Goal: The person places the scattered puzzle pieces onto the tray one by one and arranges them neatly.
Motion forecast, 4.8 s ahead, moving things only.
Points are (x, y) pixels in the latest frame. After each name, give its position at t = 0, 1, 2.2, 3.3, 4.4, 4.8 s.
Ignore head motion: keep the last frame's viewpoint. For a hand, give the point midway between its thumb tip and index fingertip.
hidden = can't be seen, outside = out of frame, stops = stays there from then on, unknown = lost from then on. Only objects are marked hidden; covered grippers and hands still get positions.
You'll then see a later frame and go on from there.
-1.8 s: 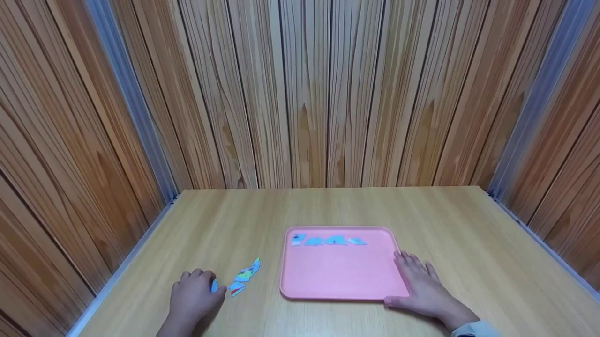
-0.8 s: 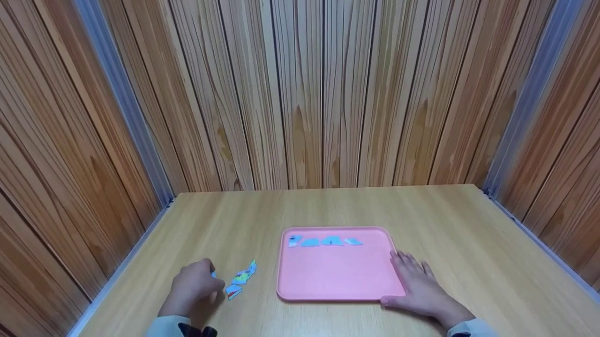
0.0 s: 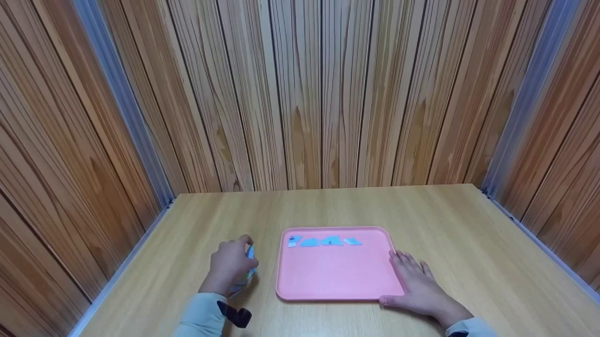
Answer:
small blue triangular puzzle piece: (250, 252) (282, 236) (323, 227) (353, 235) (373, 242) (374, 241)
left hand: (259, 253) (292, 239) (328, 231) (358, 238) (376, 245) (374, 248)

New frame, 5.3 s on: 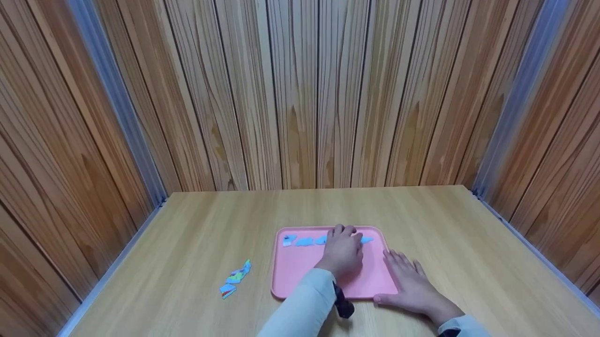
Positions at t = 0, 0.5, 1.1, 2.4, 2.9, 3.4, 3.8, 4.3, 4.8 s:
blue puzzle piece with red stripe: (228, 290) (228, 290) hidden (227, 288) (241, 279) (266, 270) (279, 264) (288, 257) (290, 257)
left hand: (366, 242) (330, 237) (269, 245) (235, 289) (249, 280) (273, 270) (287, 264) (296, 258) (296, 258)

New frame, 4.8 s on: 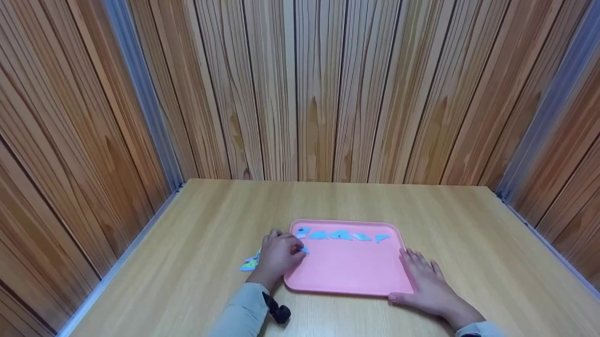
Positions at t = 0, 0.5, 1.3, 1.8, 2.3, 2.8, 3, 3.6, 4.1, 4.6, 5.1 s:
long blue and yellow-green puzzle piece: (250, 263) (250, 263) (250, 263) (256, 260) (257, 260) (258, 260) (257, 261) (270, 250) (286, 247) (297, 245) (313, 244)
left hand: (310, 251) (301, 244) (265, 255) (262, 261) (260, 262) (261, 265) (262, 265) (274, 252) (290, 248) (302, 246) (319, 246)

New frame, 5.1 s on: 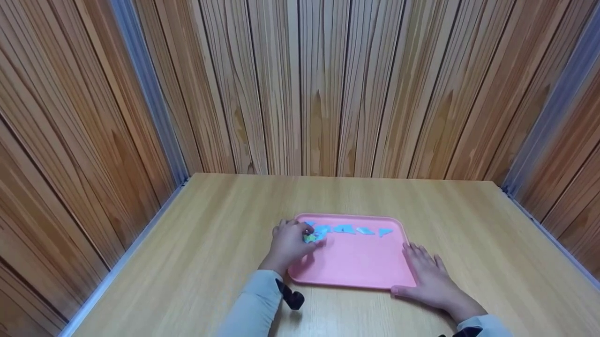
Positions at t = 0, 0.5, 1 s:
long blue and yellow-green puzzle piece: (316, 237) (328, 238) (333, 243)
left hand: (323, 240) (331, 241) (334, 245)

